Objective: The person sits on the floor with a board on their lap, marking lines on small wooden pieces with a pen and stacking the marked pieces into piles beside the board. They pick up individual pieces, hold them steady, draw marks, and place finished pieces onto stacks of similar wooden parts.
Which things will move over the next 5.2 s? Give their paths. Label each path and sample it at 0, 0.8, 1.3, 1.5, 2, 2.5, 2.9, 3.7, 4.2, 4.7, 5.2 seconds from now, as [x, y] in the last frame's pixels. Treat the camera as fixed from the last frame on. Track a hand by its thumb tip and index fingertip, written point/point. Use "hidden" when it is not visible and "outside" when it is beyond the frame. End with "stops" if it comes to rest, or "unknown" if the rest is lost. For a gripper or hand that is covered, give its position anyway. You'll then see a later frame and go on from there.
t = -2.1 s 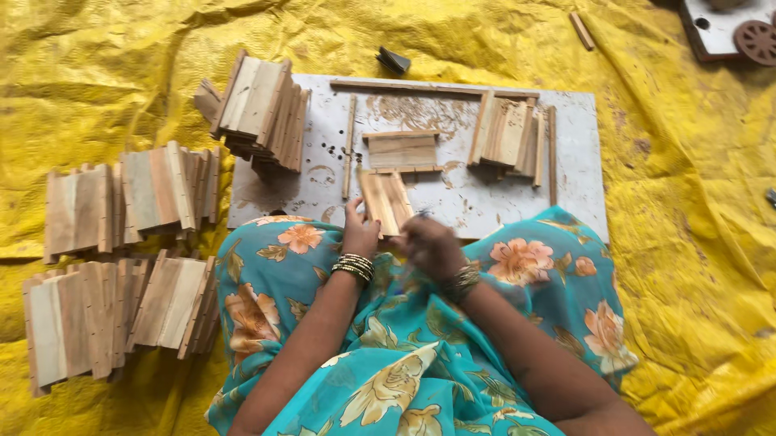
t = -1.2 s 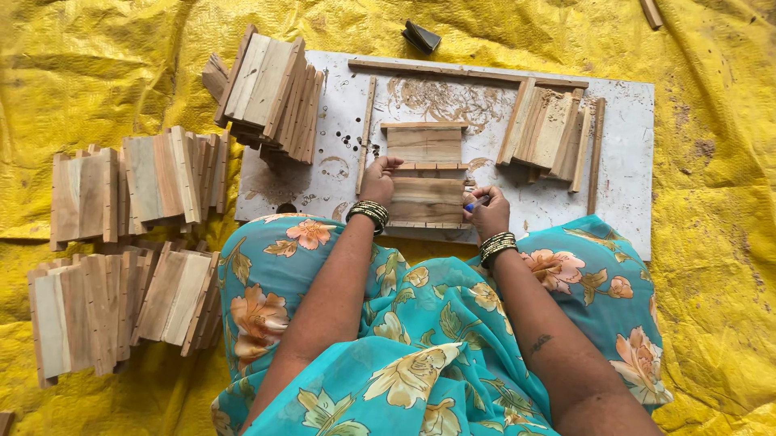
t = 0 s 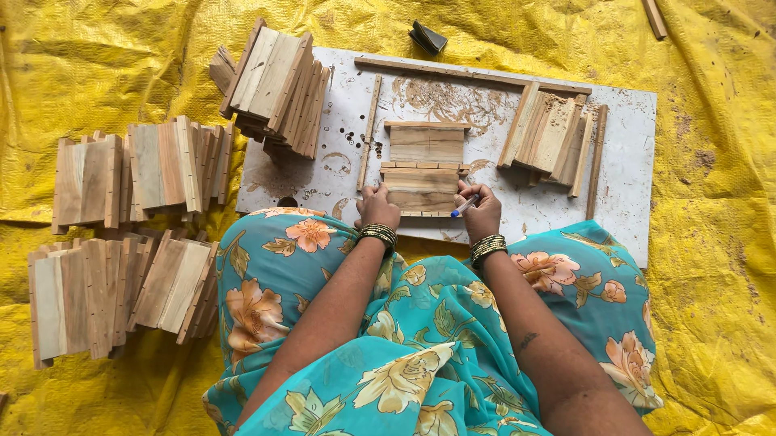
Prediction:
slatted wooden panel with edge rails: [421, 191] [422, 192] [422, 192] [424, 193] [423, 198] [425, 203] stops
blue ballpoint pen: [464, 206] [466, 205] [485, 197] [529, 185] [511, 178] [516, 179] [512, 184] stops
left hand: [390, 206]/[388, 180] [390, 207]/[387, 181] [403, 203]/[383, 174] [437, 225]/[419, 170] [444, 243]/[454, 172] [451, 237]/[462, 172] [454, 225]/[460, 173] stops
right hand: [451, 191]/[459, 188] [453, 191]/[460, 189] [472, 185]/[479, 183] [507, 167]/[505, 170] [477, 168]/[476, 163] [478, 175]/[479, 172] [475, 182]/[474, 178] stops

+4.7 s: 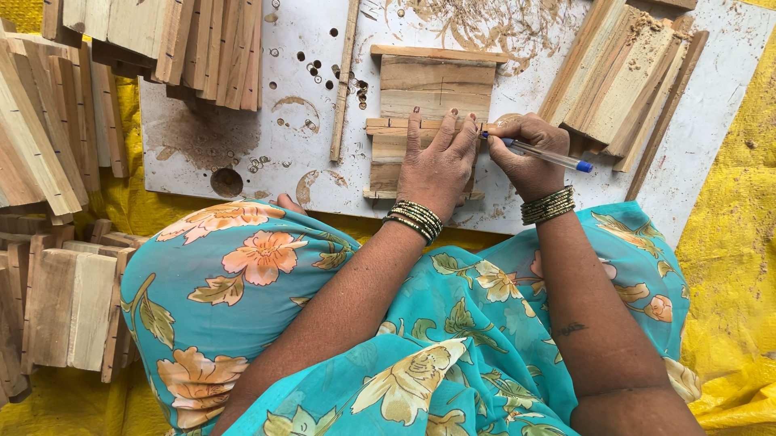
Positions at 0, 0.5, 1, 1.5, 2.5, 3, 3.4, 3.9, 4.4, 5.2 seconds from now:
blue ballpoint pen: [538, 151] [539, 151] [539, 151] [539, 150] [540, 152] [515, 148] [512, 149] [511, 152] stops
left hand: [458, 190]/[475, 127] [458, 189]/[475, 127] [459, 186]/[475, 127] [459, 185]/[473, 128] [441, 203]/[454, 115] [441, 159]/[447, 120] stops
right hand: [491, 138]/[494, 133] [491, 137]/[493, 132] [490, 136]/[492, 131] [491, 137]/[493, 130] [489, 132]/[491, 130] [470, 133]/[473, 129] stops

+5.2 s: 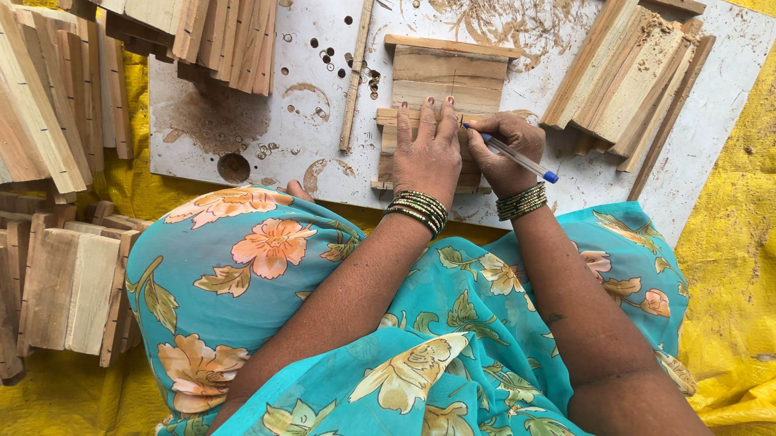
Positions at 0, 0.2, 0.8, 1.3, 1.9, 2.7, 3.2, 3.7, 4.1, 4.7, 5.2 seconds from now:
blue ballpoint pen: [512, 153] [512, 154] [535, 141] [506, 134] [500, 143] [497, 148] stops
left hand: [447, 150]/[451, 114] [447, 152]/[452, 114] [444, 149]/[449, 113] [390, 131]/[402, 117] [434, 113]/[433, 32] [424, 115]/[433, 36] [418, 108]/[433, 36] [419, 110]/[431, 35] [422, 114]/[432, 35] [422, 114]/[431, 38] [426, 119]/[432, 36]
right hand: [472, 131]/[476, 127] [471, 132]/[475, 128] [491, 118]/[493, 110] [461, 115]/[461, 111] [455, 122]/[458, 121] stops

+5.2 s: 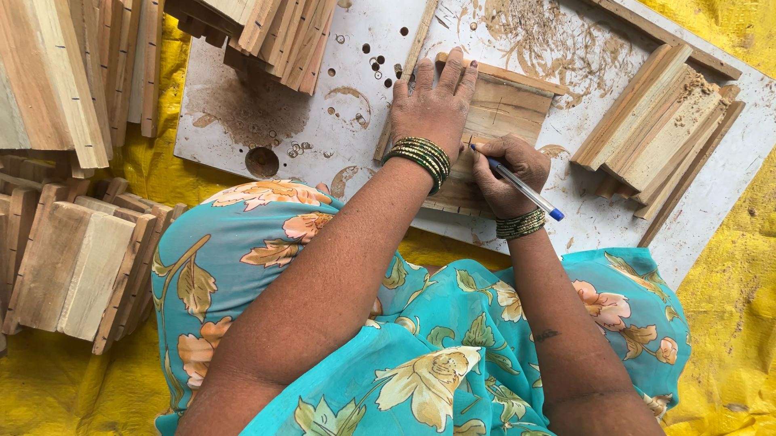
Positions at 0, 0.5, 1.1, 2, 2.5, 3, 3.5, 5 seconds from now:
blue ballpoint pen: [518, 183] [519, 185] [532, 185] [503, 177] [500, 178] [499, 179] [500, 181] [503, 173]
left hand: [452, 140]/[472, 61] [446, 129]/[471, 60] [442, 102]/[461, 50] [450, 89]/[462, 49] stops
right hand: [478, 151]/[484, 153] [478, 154]/[483, 156] [487, 154]/[489, 150] [453, 145]/[461, 143] [451, 146]/[459, 144] [450, 144]/[457, 144] [452, 146]/[459, 146] [458, 143]/[465, 141]

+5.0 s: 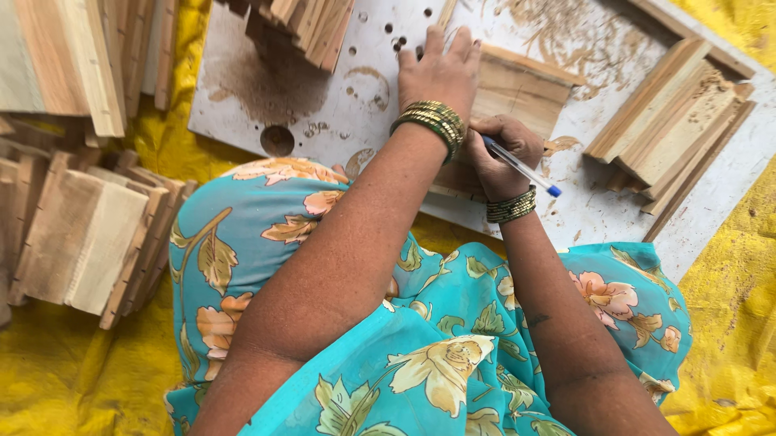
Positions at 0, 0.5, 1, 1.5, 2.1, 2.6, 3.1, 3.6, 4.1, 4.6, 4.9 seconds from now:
slatted wooden panel with edge rails: [463, 167] [463, 167] [465, 175] [473, 181] [21, 48] outside outside outside stops
blue ballpoint pen: [515, 162] [549, 208] [578, 250] [572, 287] [614, 253] [608, 245] [608, 253] [591, 268] [613, 177] [630, 167] [636, 166]
left hand: [461, 79]/[477, 36] [424, 119]/[415, 100] [403, 173]/[411, 119] [429, 196]/[473, 123] [169, 90]/outside outside [18, 210]/outside outside [418, 154]/[427, 146] [407, 157]/[417, 150] [399, 159]/[411, 151]
right hand: [471, 130]/[478, 129] [580, 175]/[567, 169] [567, 211]/[561, 196] [558, 250]/[555, 236] [596, 212]/[595, 200] [590, 210]/[588, 201] [589, 218]/[589, 205] [597, 218]/[578, 200] [628, 151]/[632, 159] [638, 147]/[651, 157] [650, 141]/[660, 147]

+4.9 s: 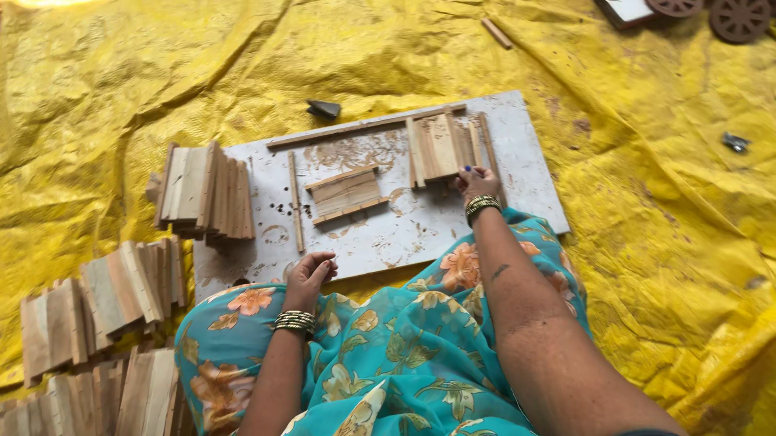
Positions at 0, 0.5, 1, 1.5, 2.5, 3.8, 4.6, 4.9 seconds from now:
blue ballpoint pen: [470, 171] [619, 179] [640, 183] [643, 185] [408, 206] [416, 227] stops
pale slatted wooden panel with edge rails: [438, 147] [575, 146] [618, 168] [617, 171] [370, 245] [366, 233] stops
left hand: [328, 261]/[334, 253] [318, 264]/[324, 257] [316, 264]/[324, 259] [320, 264]/[328, 258] [353, 244]/[343, 252] [340, 256]/[344, 253] stops
right hand: [458, 155]/[472, 153] [608, 159]/[621, 162] [645, 169]/[643, 167] [650, 161]/[653, 164] [395, 203]/[395, 198] [414, 224]/[417, 216] stops

